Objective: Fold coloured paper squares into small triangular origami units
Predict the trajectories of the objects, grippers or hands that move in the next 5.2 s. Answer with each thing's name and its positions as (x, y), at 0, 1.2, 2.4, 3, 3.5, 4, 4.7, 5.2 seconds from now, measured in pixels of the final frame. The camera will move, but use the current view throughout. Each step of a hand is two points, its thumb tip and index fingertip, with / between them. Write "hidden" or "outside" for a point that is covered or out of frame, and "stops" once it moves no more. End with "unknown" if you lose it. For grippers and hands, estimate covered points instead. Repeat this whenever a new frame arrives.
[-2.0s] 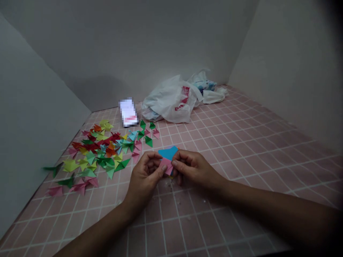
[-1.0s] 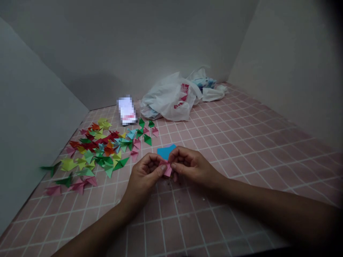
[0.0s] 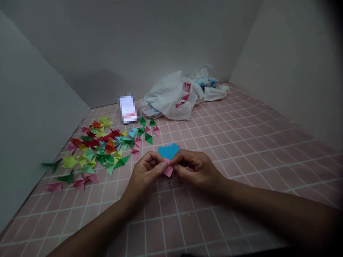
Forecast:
folded pink paper square: (168, 168) (167, 167) (169, 167) (168, 169) (167, 168) (166, 168) (167, 160) (168, 162)
left hand: (167, 163)/(163, 163) (168, 165)/(166, 163) (168, 166)/(168, 165) (167, 166)/(167, 165) (167, 165)/(166, 164) (169, 165)/(164, 161) (167, 162)/(162, 153) (170, 165)/(166, 158)
right hand: (174, 167)/(170, 171) (167, 163)/(172, 170) (167, 167)/(171, 169) (169, 162)/(170, 168) (167, 163)/(171, 166) (169, 165)/(172, 172) (169, 158)/(174, 163) (169, 162)/(175, 165)

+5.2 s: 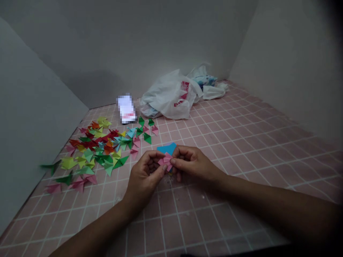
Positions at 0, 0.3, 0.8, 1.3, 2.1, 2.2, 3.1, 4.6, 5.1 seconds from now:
folded pink paper square: (167, 161) (167, 164) (169, 164) (169, 164) (169, 168) (169, 168) (168, 167) stops
left hand: (169, 165)/(165, 158) (168, 163)/(165, 159) (170, 166)/(164, 156) (171, 167)/(165, 157) (169, 165)/(168, 163) (169, 166)/(168, 163) (166, 162)/(165, 160) (165, 159)/(164, 172) (165, 159)/(163, 171)

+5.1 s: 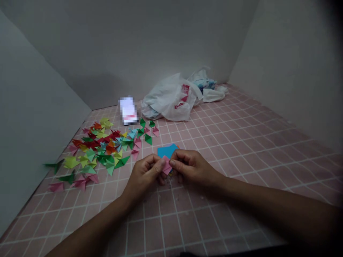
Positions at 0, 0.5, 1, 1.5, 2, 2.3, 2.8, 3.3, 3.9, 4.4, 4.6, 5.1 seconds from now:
left hand: (165, 159)/(163, 171) (162, 161)/(164, 153) (168, 163)/(165, 168) (170, 163)/(166, 165) (166, 163)/(164, 162) (165, 164)/(163, 163) (164, 164)/(165, 160) (166, 164)/(166, 162) (168, 164)/(166, 163) (164, 166)/(163, 165) (163, 166)/(163, 166) (163, 167)/(165, 169)
right hand: (168, 162)/(174, 170) (170, 156)/(177, 164) (165, 164)/(170, 166) (166, 164)/(172, 164) (169, 164)/(172, 162) (170, 166)/(173, 162) (171, 163)/(174, 161) (169, 163)/(172, 161) stops

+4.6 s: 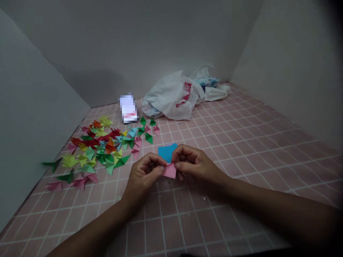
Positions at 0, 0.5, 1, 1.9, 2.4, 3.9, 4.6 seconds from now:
folded pink paper square: (170, 171) (170, 171) (170, 171) (171, 172) (170, 168) (169, 165) (171, 164)
left hand: (165, 166)/(165, 166) (165, 167)/(167, 169) (170, 162)/(169, 170) (172, 164)/(169, 169) (167, 160)/(168, 170) (168, 164)/(168, 168) (172, 169)/(171, 158)
right hand: (173, 168)/(175, 163) (172, 167)/(174, 164) (172, 167)/(174, 166) (168, 166)/(174, 168) (170, 160)/(177, 166) (172, 163)/(176, 169) (172, 157)/(177, 163)

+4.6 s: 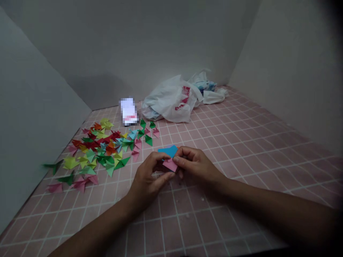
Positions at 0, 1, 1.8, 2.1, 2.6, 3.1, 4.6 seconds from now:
folded pink paper square: (170, 165) (167, 163) (162, 164) (164, 163) (165, 162) (167, 165) (165, 163)
left hand: (171, 171)/(170, 159) (169, 166)/(166, 169) (167, 161)/(160, 156) (166, 161)/(163, 158) (167, 163)/(163, 154) (168, 164)/(167, 160) (167, 160)/(164, 166)
right hand: (171, 158)/(177, 165) (170, 167)/(176, 170) (168, 165)/(172, 169) (169, 165)/(173, 171) (170, 162)/(176, 168) (169, 164)/(174, 171) (170, 160)/(176, 169)

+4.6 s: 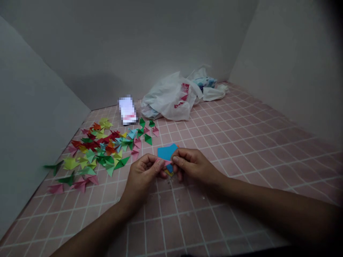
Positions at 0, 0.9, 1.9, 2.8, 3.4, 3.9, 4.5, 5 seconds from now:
folded pink paper square: (164, 162) (167, 164) (167, 166) (165, 162) (171, 170) (171, 169) (168, 168) (169, 166)
left hand: (166, 160)/(163, 165) (169, 161)/(166, 169) (168, 160)/(166, 172) (167, 161)/(164, 165) (172, 167)/(169, 172) (173, 166)/(171, 176) (171, 169)/(166, 178) (166, 166)/(164, 178)
right hand: (169, 159)/(175, 168) (170, 161)/(176, 168) (170, 163)/(176, 171) (168, 165)/(173, 173) (171, 165)/(176, 172) stops

